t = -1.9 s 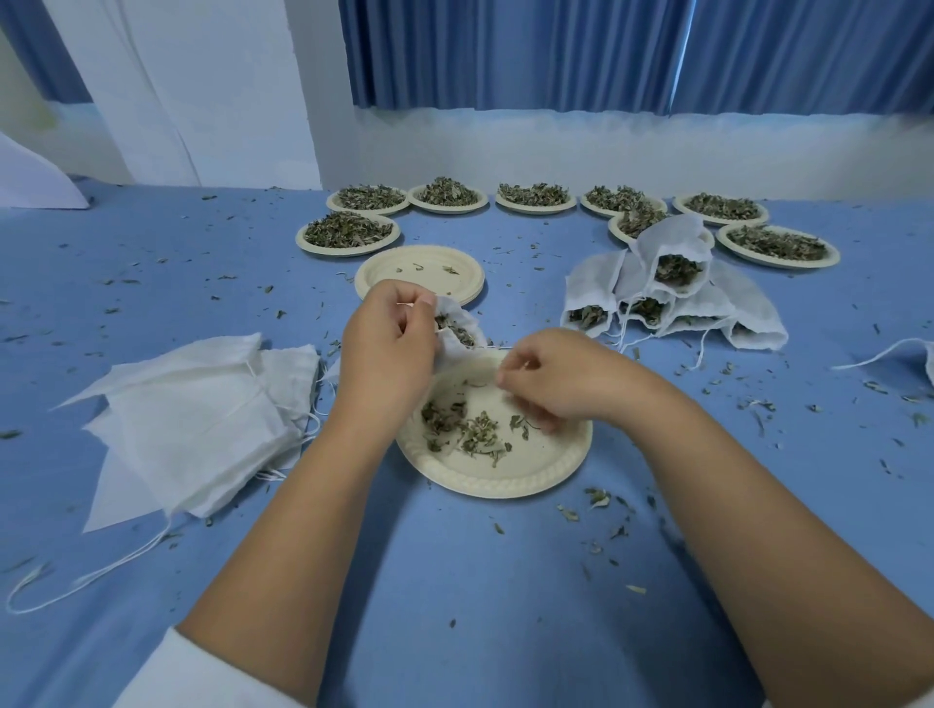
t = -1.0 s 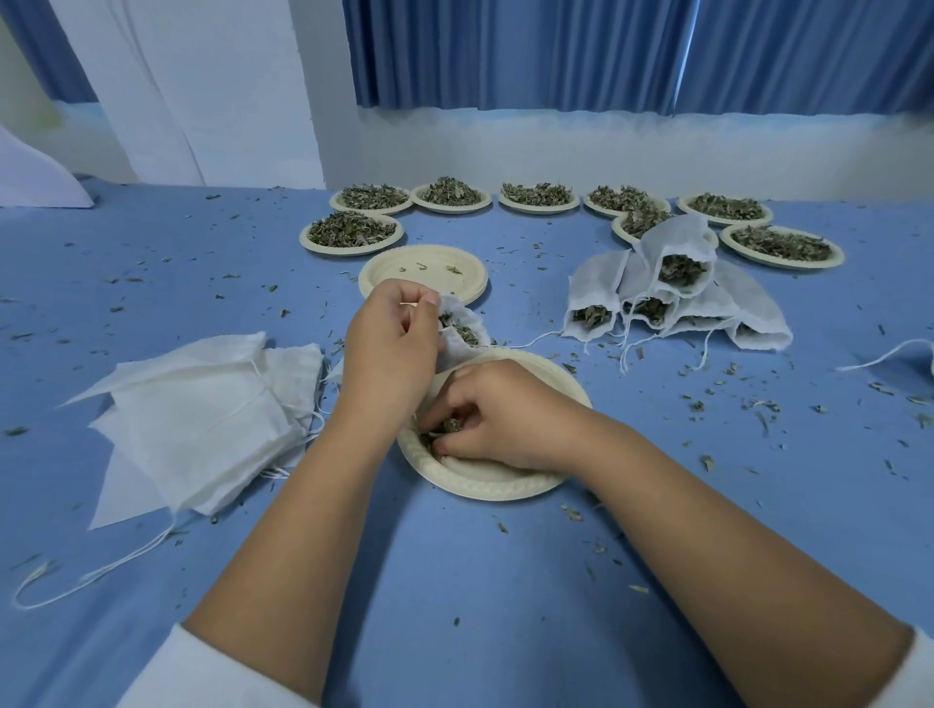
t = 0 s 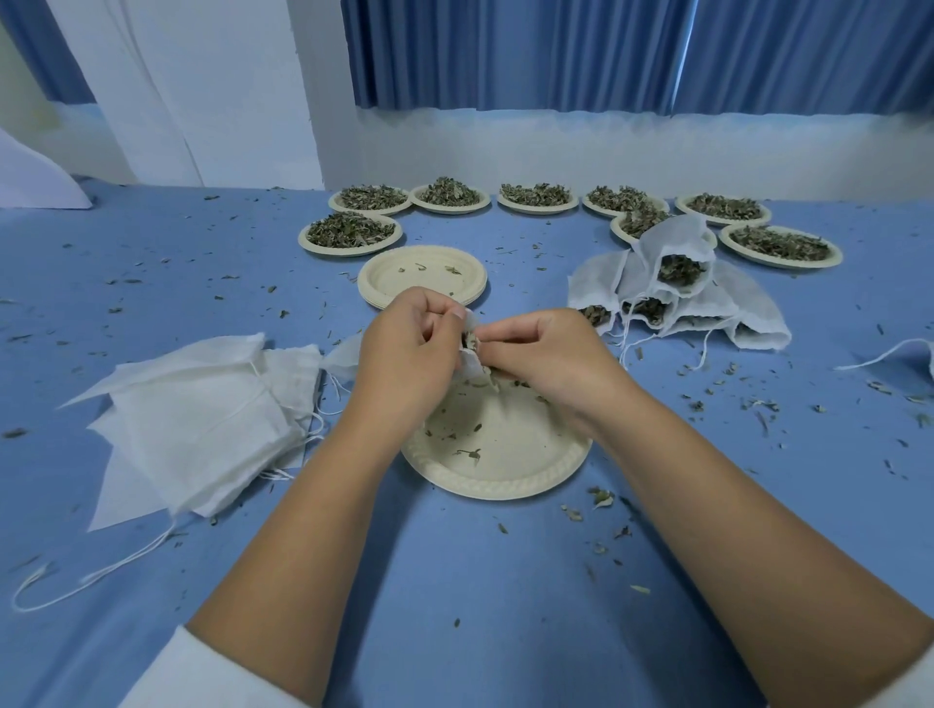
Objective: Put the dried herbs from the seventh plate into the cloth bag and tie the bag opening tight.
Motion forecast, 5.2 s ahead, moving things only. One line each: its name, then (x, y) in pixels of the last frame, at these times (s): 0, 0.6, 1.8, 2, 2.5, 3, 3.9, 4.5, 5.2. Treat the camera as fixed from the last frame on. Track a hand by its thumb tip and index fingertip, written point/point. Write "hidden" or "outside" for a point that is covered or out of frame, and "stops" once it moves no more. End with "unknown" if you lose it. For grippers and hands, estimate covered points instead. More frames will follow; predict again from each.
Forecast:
white drawstring cloth bag: (466, 355) (468, 353) (462, 332) (464, 333) (465, 333) (459, 326) (475, 330) (490, 343) (495, 348)
small pile of dried herbs: (473, 342) (479, 342) (464, 328) (464, 330) (465, 330) (461, 325) (479, 323) hidden hidden
left hand: (452, 307)/(463, 317) (463, 312)/(473, 324) (436, 294)/(445, 306) (438, 293)/(447, 306) (438, 294)/(447, 307) (439, 294)/(448, 307) (445, 287)/(460, 299) (473, 292)/(486, 306) (482, 299)/(497, 314)
right hand: (473, 354)/(464, 339) (487, 341)/(472, 325) (506, 387)/(473, 402) (481, 451)/(480, 412) (455, 460)/(440, 440) (472, 380)/(455, 377) (490, 308)/(483, 300) (476, 333)/(469, 323) (487, 330)/(493, 331)

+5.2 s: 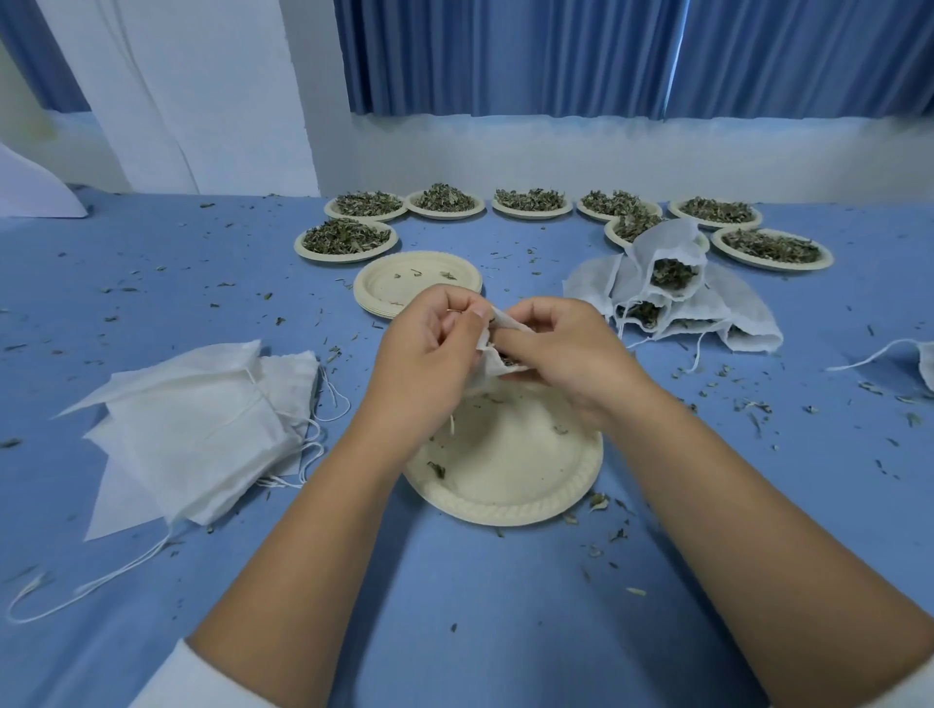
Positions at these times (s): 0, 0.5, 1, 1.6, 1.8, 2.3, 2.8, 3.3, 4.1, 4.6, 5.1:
white drawstring cloth bag: (490, 353) (486, 360) (506, 347) (499, 343) (503, 347) (508, 369) (479, 341) (469, 334) (470, 338) (464, 349) (471, 345)
left hand: (477, 305)/(491, 319) (474, 300)/(486, 315) (499, 316)/(510, 331) (487, 314)/(499, 329) (495, 319)/(506, 333) (510, 330)/(519, 345) (463, 288)/(473, 299) (443, 287)/(454, 296) (444, 294)/(453, 301) (459, 299)/(466, 307) (451, 296)/(461, 305)
right hand: (482, 335)/(487, 336) (474, 338)/(464, 337) (486, 352)/(491, 347) (490, 353)/(473, 340) (493, 360)/(488, 363) (509, 376)/(502, 370) (487, 328)/(481, 351) (544, 342)/(531, 372) (459, 463)/(435, 461) (473, 362)/(502, 343) (473, 328)/(504, 330)

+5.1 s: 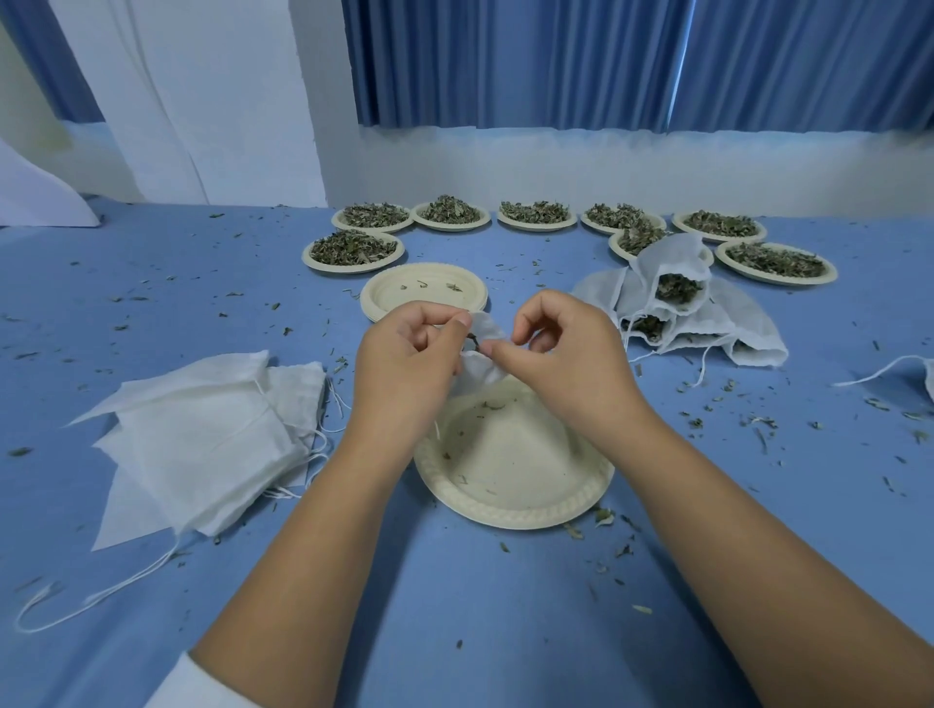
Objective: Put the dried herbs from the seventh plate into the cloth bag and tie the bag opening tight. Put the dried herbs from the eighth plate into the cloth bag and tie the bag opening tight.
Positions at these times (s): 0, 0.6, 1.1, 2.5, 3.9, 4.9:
white drawstring cloth bag: (477, 358) (499, 364) (503, 325) (550, 303) stops
beige paper plate: (514, 451) (514, 451) (514, 451) (508, 437) (421, 295) (405, 305)
left hand: (458, 310)/(468, 318) (486, 322)/(493, 332) (511, 334)/(519, 334) (441, 383)/(432, 387) (392, 312)/(373, 317) (767, 252)/(768, 235)
right hand: (480, 341)/(511, 344) (487, 313)/(478, 335) (514, 311)/(507, 279) (573, 305)/(585, 295) (466, 286)/(483, 280) (763, 255)/(774, 253)

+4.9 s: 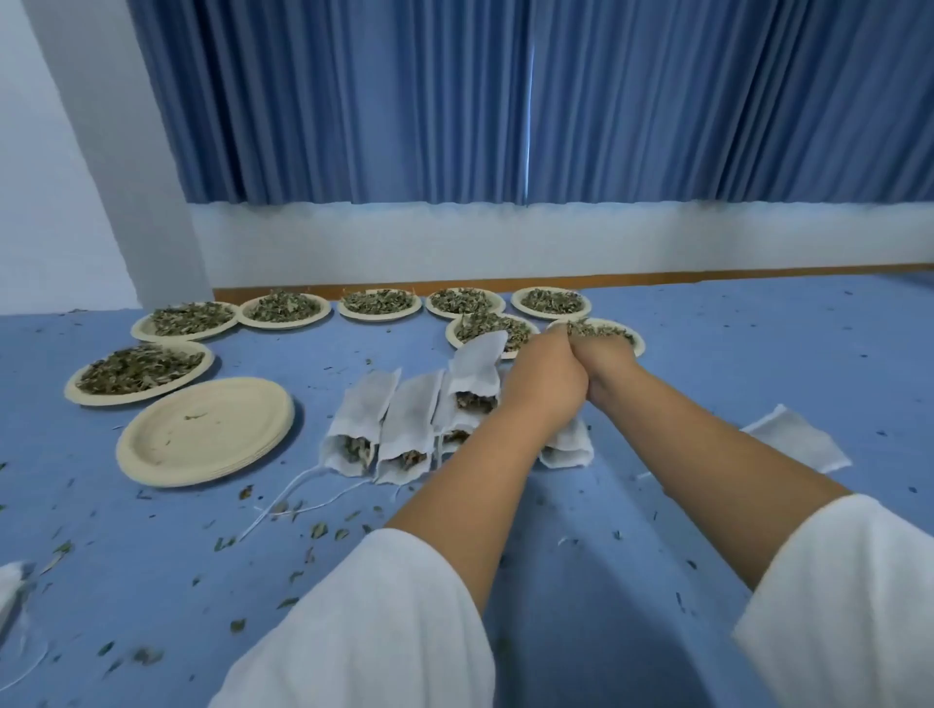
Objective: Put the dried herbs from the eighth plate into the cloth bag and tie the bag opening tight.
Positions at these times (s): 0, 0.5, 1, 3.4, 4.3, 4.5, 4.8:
beige paper plate: (606, 340) (594, 339) (581, 337) (166, 678) stops
white drawstring cloth bag: hidden hidden hidden outside (69, 485) (42, 461) (55, 462)
heap of dried herbs: (601, 334) (590, 334) (579, 333) (183, 658) stops

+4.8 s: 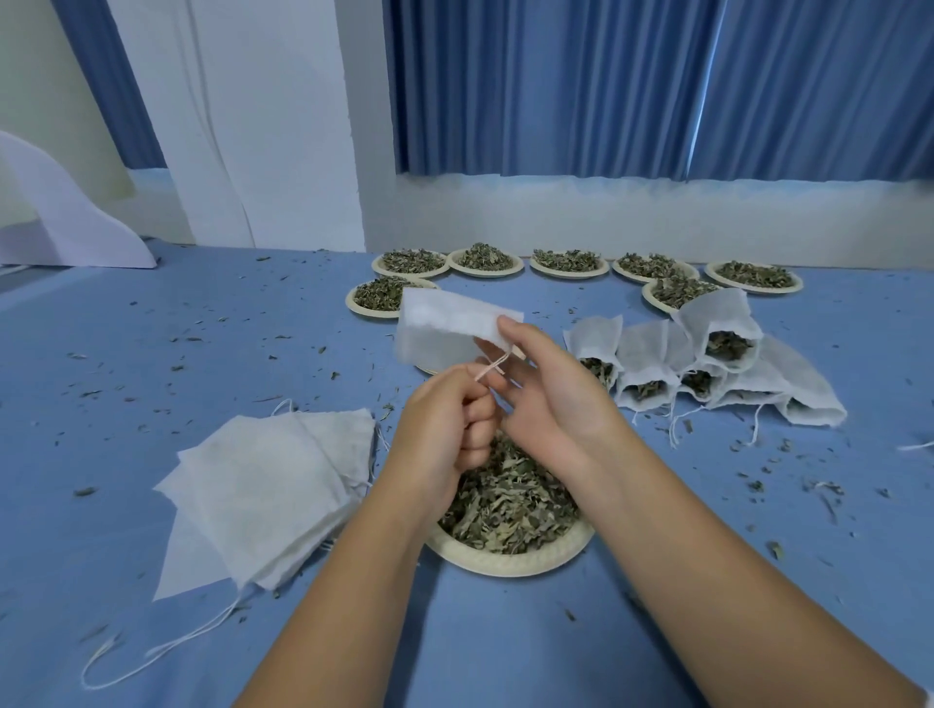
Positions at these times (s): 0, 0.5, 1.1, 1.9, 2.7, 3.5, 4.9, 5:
white drawstring cloth bag: (452, 328) (397, 320) (399, 351) (444, 374) (430, 372) (454, 388) (435, 370) (408, 362)
heap of dried herbs: (506, 498) (506, 498) (506, 498) (506, 498) (492, 489) (508, 459) (498, 450) (498, 449)
left hand: (473, 396)/(497, 388) (429, 332)/(423, 387) (479, 366)/(468, 370) (422, 360)/(425, 381) (444, 389)/(447, 377) (452, 394)/(454, 417) (459, 388)/(477, 392) (462, 386)/(480, 394)
right hand: (490, 326)/(491, 334) (478, 350)/(482, 376) (474, 350)/(464, 366) (468, 395)/(478, 412) (481, 484)/(473, 430) (486, 425)/(487, 403) (497, 406)/(490, 385) (500, 414)/(490, 387)

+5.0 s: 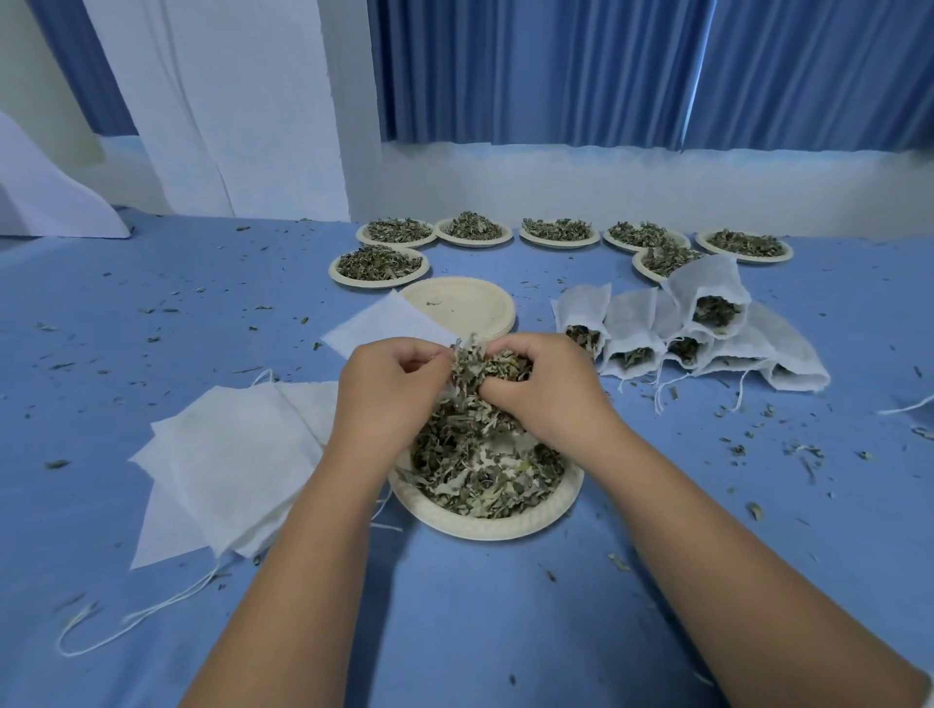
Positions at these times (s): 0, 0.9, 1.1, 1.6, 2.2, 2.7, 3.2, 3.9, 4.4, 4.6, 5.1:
white drawstring cloth bag: (388, 327) (377, 343) (378, 347) (446, 387) (454, 376) (408, 373) (359, 370) (404, 360) (434, 354) (446, 351) (389, 337)
heap of dried herbs: (482, 416) (487, 441) (487, 437) (482, 424) (486, 445) (485, 422) (472, 423) (474, 424) (479, 427) (480, 427) (478, 449)
left hand: (445, 352)/(462, 359) (461, 373)/(474, 382) (470, 369)/(475, 380) (451, 358)/(461, 365) (447, 372)/(456, 381) (456, 376)/(467, 387) (440, 376)/(456, 389) (442, 361)/(459, 373) (449, 361)/(459, 371) (440, 360)/(452, 370) (464, 370)/(481, 376)
right hand: (484, 381)/(474, 353) (474, 381)/(462, 395) (488, 381)/(473, 377) (466, 381)/(468, 384) (456, 401)/(474, 364) (471, 383)/(485, 366) (467, 382)/(467, 357) (461, 386)/(481, 380) (473, 384)/(481, 371) (472, 356)/(472, 361) (479, 400)/(467, 401)

